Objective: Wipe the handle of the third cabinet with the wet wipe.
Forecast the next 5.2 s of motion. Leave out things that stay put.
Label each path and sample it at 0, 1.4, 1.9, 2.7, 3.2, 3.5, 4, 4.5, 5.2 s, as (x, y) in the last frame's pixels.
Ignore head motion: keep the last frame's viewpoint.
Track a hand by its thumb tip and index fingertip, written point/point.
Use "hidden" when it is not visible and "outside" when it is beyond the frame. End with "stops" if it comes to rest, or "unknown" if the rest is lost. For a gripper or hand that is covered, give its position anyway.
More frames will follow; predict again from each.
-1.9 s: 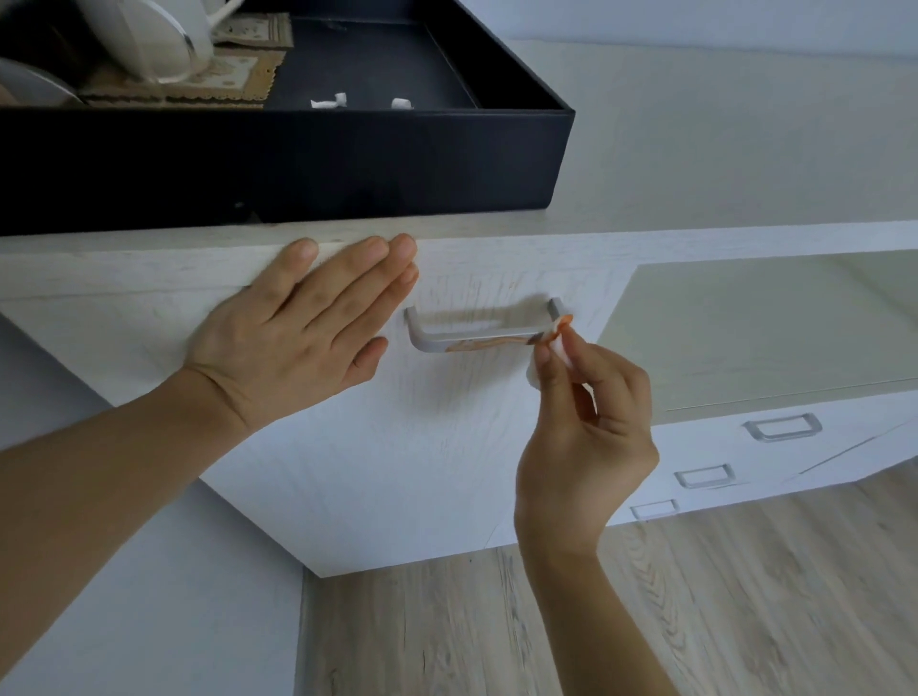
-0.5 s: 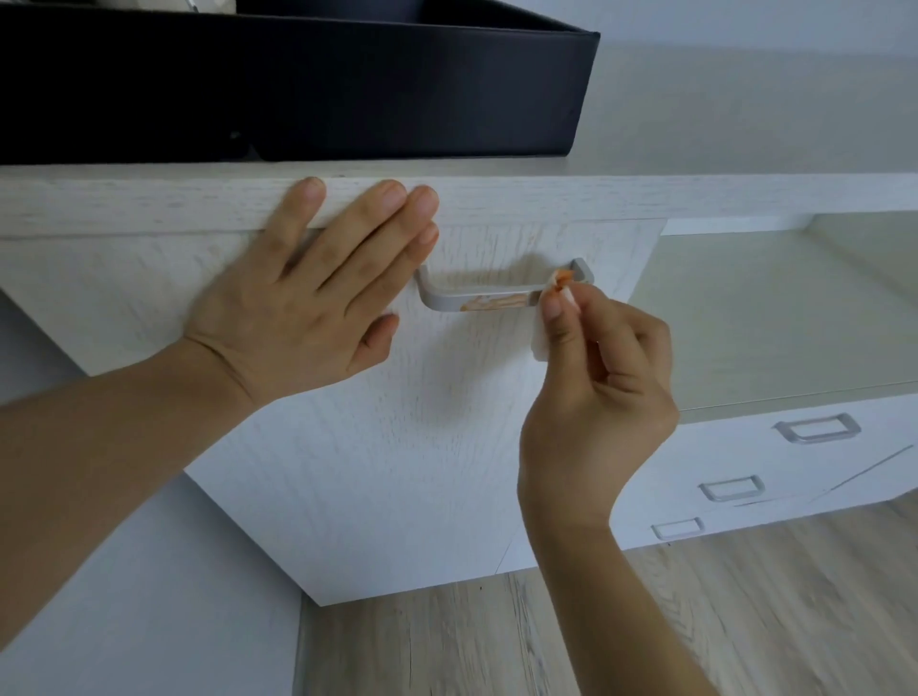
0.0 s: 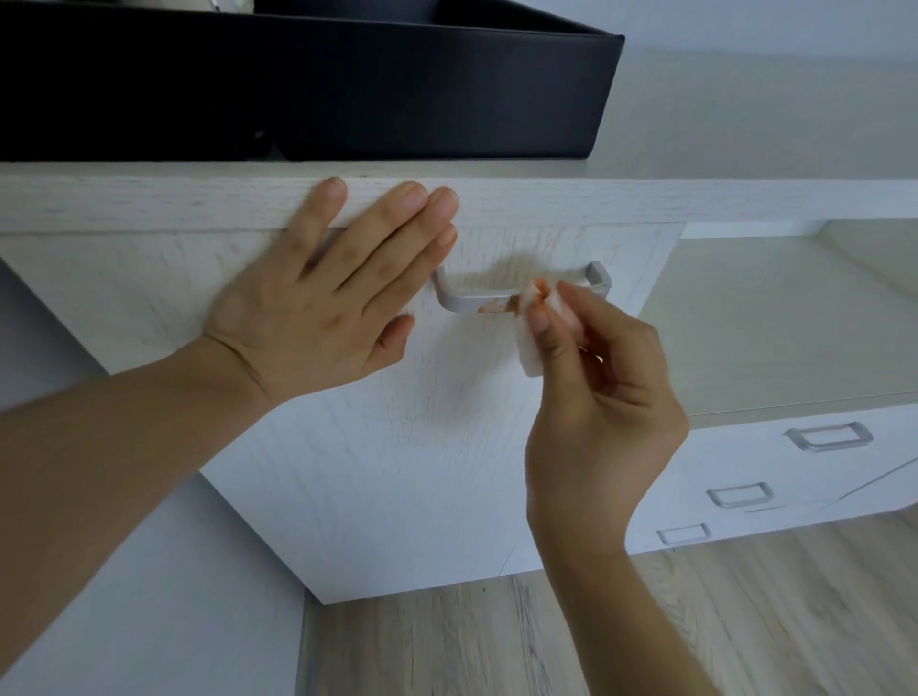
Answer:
white wet wipe with orange stains: (542, 316) (527, 307) (556, 291) (507, 315) (499, 308) (506, 316) (453, 290) (524, 303) (614, 262)
left hand: (407, 289)/(431, 194) (409, 290)/(433, 195) (407, 290)/(435, 194) (409, 293)/(439, 199) (409, 295)/(439, 202) (410, 297)/(442, 204) (377, 284)/(368, 176) (378, 290)/(375, 182) (375, 291)/(375, 187)
right hand: (547, 303)/(566, 280) (528, 314)/(548, 287) (547, 299)/(566, 277) (513, 316)/(522, 303) (486, 314)/(499, 299) (502, 310)/(512, 305) (434, 256)/(451, 277) (519, 295)/(540, 291) (616, 246)/(609, 242)

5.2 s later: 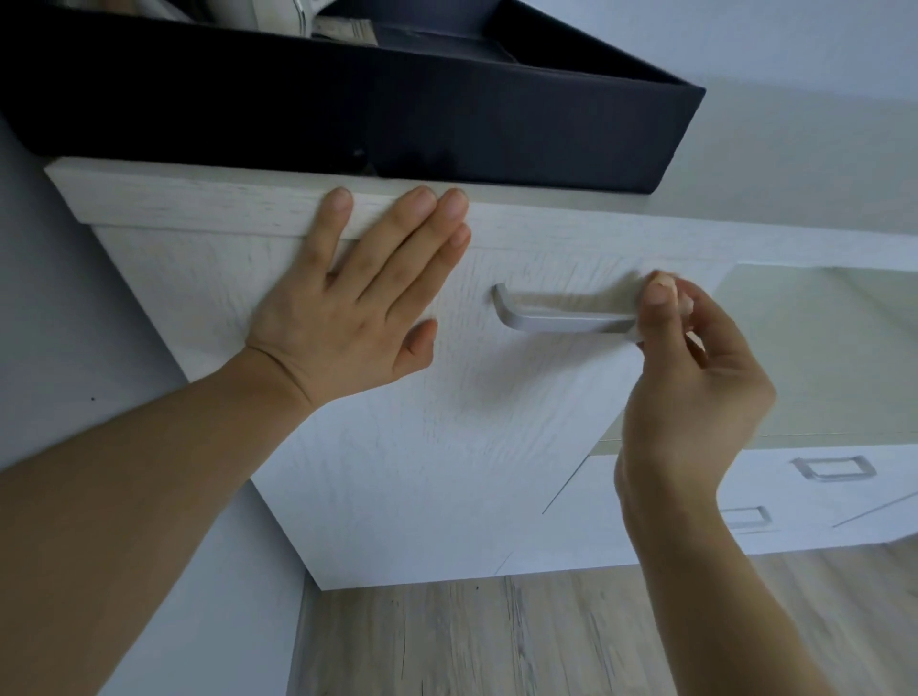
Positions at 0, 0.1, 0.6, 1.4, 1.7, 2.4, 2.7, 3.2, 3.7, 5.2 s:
white wet wipe with orange stains: (666, 294) (655, 292) (584, 330) hidden hidden hidden hidden hidden hidden hidden
left hand: (431, 300)/(453, 207) (428, 301)/(453, 205) (426, 306)/(450, 199) outside unknown
right hand: (671, 280)/(661, 274) (671, 283)/(665, 276) (554, 308)/(560, 304) unknown

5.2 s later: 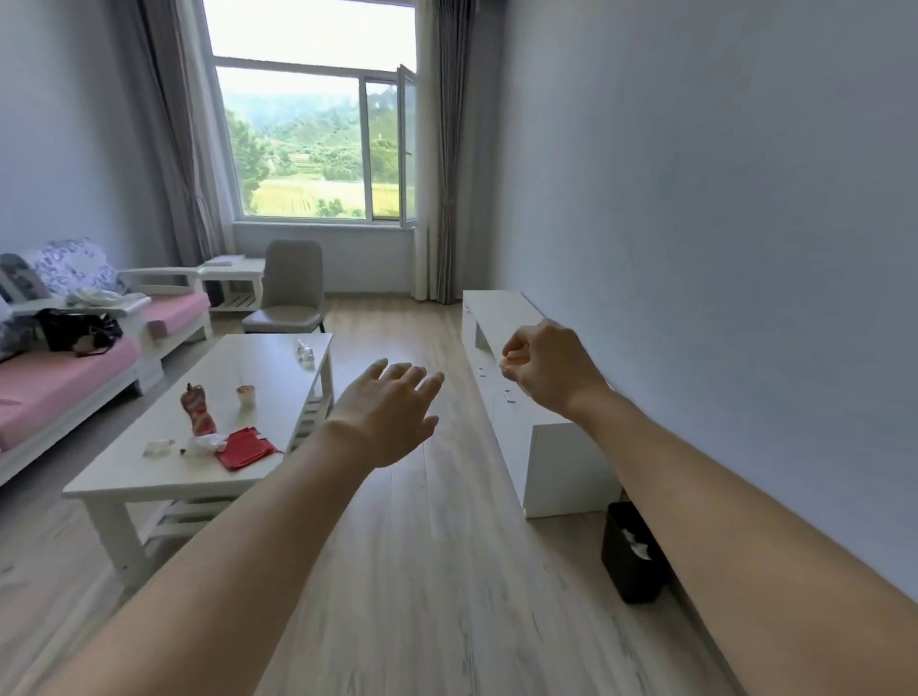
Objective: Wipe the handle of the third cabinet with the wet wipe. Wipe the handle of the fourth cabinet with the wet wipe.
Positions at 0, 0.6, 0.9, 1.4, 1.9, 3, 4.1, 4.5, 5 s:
white wet wipe with orange stains: (511, 360) (444, 267) (419, 270) (486, 285) (509, 326) (514, 382) (508, 401) stops
left hand: (442, 408)/(447, 358) (411, 289)/(414, 272) (395, 289)/(399, 281) (459, 298)/(468, 294) (483, 335)/(495, 332) (505, 398)/(507, 398) (509, 398)/(511, 388) stops
right hand: (507, 364)/(506, 357) (443, 267)/(443, 266) (417, 272)/(418, 271) (484, 286)/(484, 286) (507, 326)/(507, 326) (515, 381)/(516, 378) (510, 400)/(509, 397) stops

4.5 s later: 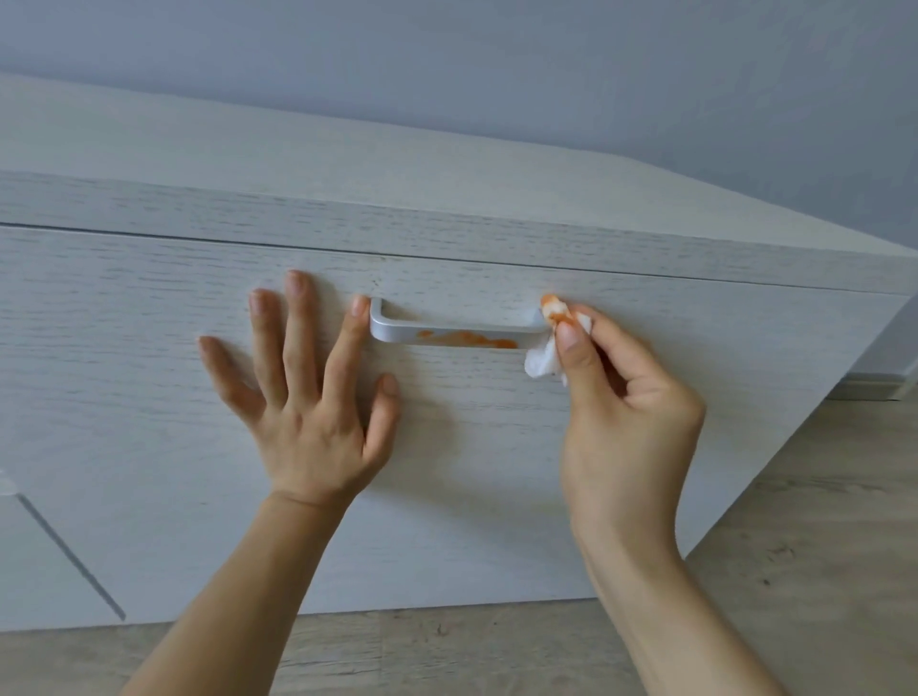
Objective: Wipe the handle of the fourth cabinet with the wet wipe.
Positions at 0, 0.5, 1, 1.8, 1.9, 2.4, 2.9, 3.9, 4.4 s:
white wet wipe with orange stains: (554, 330) (555, 324) (515, 329) (512, 330) (517, 330) (491, 328) (475, 324) (442, 324) (460, 325)
right hand: (567, 322)/(559, 302) (559, 332)/(571, 300) (530, 328)/(532, 297) (528, 321)/(519, 286) (524, 327)/(524, 289) (498, 315)/(498, 296) (480, 311)/(477, 303) (444, 311)/(446, 305) (469, 323)/(470, 292)

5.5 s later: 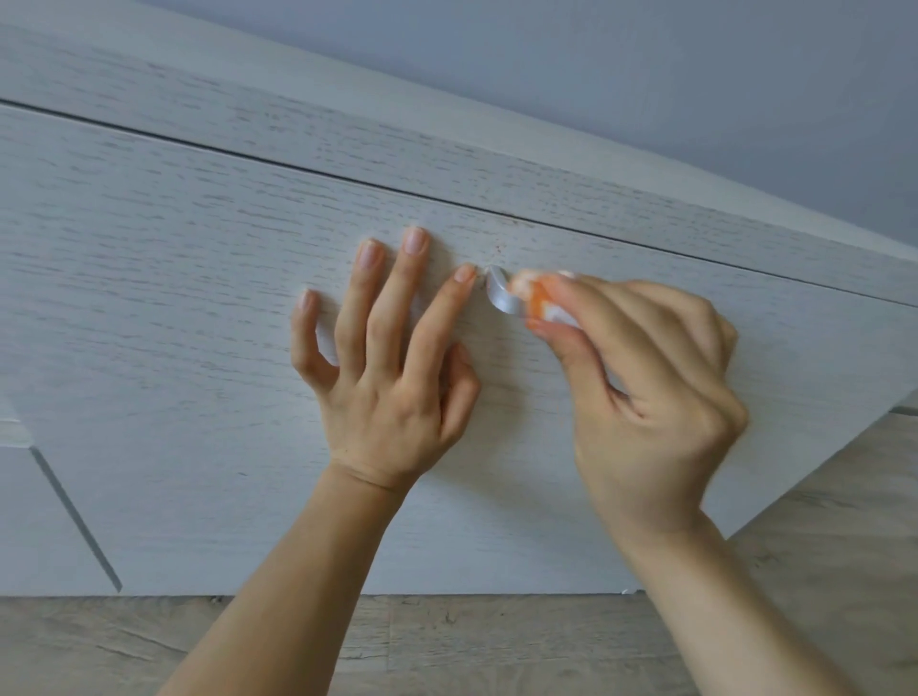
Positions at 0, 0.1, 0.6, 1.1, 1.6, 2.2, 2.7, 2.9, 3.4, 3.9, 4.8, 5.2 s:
white wet wipe with orange stains: (542, 300) (538, 295) (540, 294) (550, 296) (502, 280) (500, 280) (514, 295) (496, 281) (510, 294) (610, 312) (555, 332) (658, 333)
left hand: (444, 331)/(454, 258) (442, 319)/(460, 250) (407, 322)/(421, 265) (414, 320)/(426, 265) (415, 319)/(431, 263) (419, 319)/(432, 260) (419, 320)/(431, 259) (421, 321)/(431, 263) (419, 321)/(430, 265) (417, 320)/(427, 262) (413, 323)/(422, 266) (410, 323)/(418, 266)
right hand: (549, 291)/(548, 269) (550, 294)/(546, 276) (521, 287)/(538, 267) (531, 292)/(560, 266) (480, 254)/(488, 258) (485, 279)/(503, 246) (490, 296)/(495, 267) (476, 266)/(489, 225) (495, 272)/(501, 253) (595, 316)/(598, 296) (550, 329)/(578, 309) (657, 327)/(686, 314)

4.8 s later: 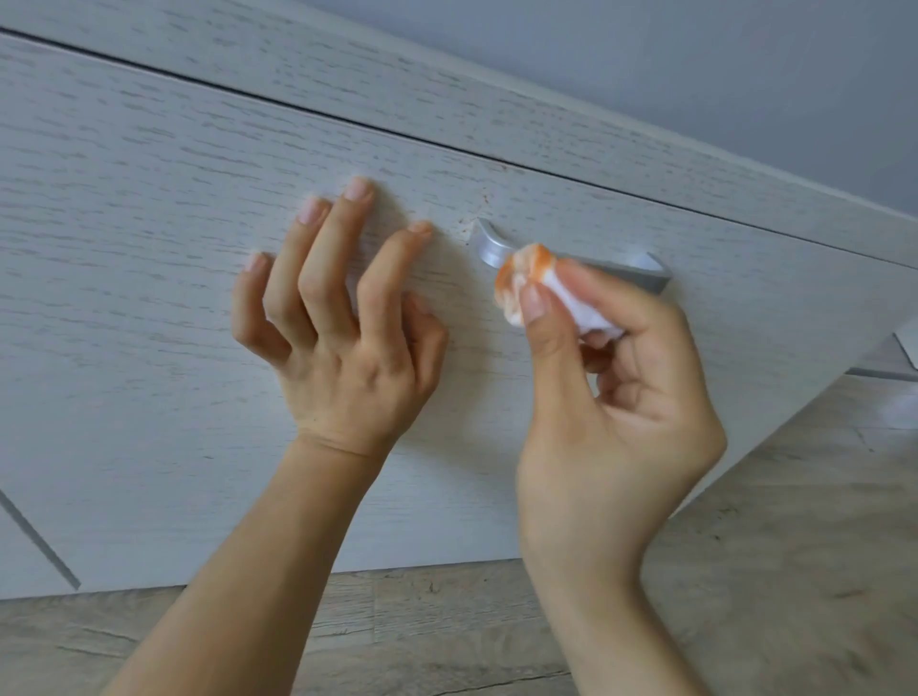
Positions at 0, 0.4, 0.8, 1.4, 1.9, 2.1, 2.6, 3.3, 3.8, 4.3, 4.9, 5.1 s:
white wet wipe with orange stains: (549, 287) (652, 288) (676, 272) (573, 285) (348, 145) outside outside outside outside outside outside outside
left hand: (390, 286)/(398, 220) (387, 286)/(395, 220) (388, 286)/(388, 220) (392, 291)/(391, 222) (198, 350)/(174, 248) outside outside outside outside outside outside outside
right hand: (543, 284)/(576, 259) (649, 283)/(682, 266) (683, 264)/(685, 237) (598, 274)/(587, 263) (323, 68)/(356, 45) outside unknown

